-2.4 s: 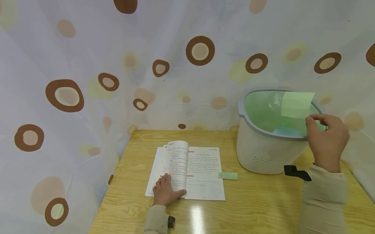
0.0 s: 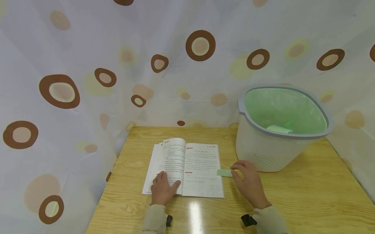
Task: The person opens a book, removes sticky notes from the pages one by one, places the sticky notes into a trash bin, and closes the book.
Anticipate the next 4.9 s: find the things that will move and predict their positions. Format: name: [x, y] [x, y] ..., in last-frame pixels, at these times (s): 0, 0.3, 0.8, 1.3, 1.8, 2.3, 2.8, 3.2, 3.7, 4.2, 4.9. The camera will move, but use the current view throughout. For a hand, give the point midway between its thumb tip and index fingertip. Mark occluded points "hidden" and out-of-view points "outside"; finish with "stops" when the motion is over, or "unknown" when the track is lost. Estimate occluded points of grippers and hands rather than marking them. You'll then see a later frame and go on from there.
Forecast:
narrow green sticky note: [226, 173] [226, 173] [226, 173] [225, 172] [225, 172] [226, 173] [226, 165] [235, 157] [297, 118] [301, 110] hidden
right hand: [234, 168] [231, 170] [229, 170] [228, 168] [227, 168] [229, 170] [231, 164] [240, 158] [298, 118] [304, 107] [295, 110]

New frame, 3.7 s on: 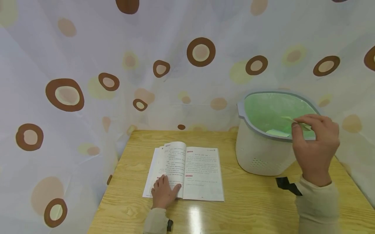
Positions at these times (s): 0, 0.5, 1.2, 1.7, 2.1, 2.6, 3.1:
white paperback book: [185, 173] [185, 173] [185, 173] [185, 173] [185, 173] [185, 171] [191, 169]
narrow green sticky note: [295, 122] [299, 114] hidden hidden hidden hidden hidden
left hand: [178, 177] [178, 177] [178, 177] [171, 175] [164, 180] [164, 177] [180, 171]
right hand: [296, 121] [302, 111] [293, 114] [323, 128] [302, 149] [214, 174] [206, 177]

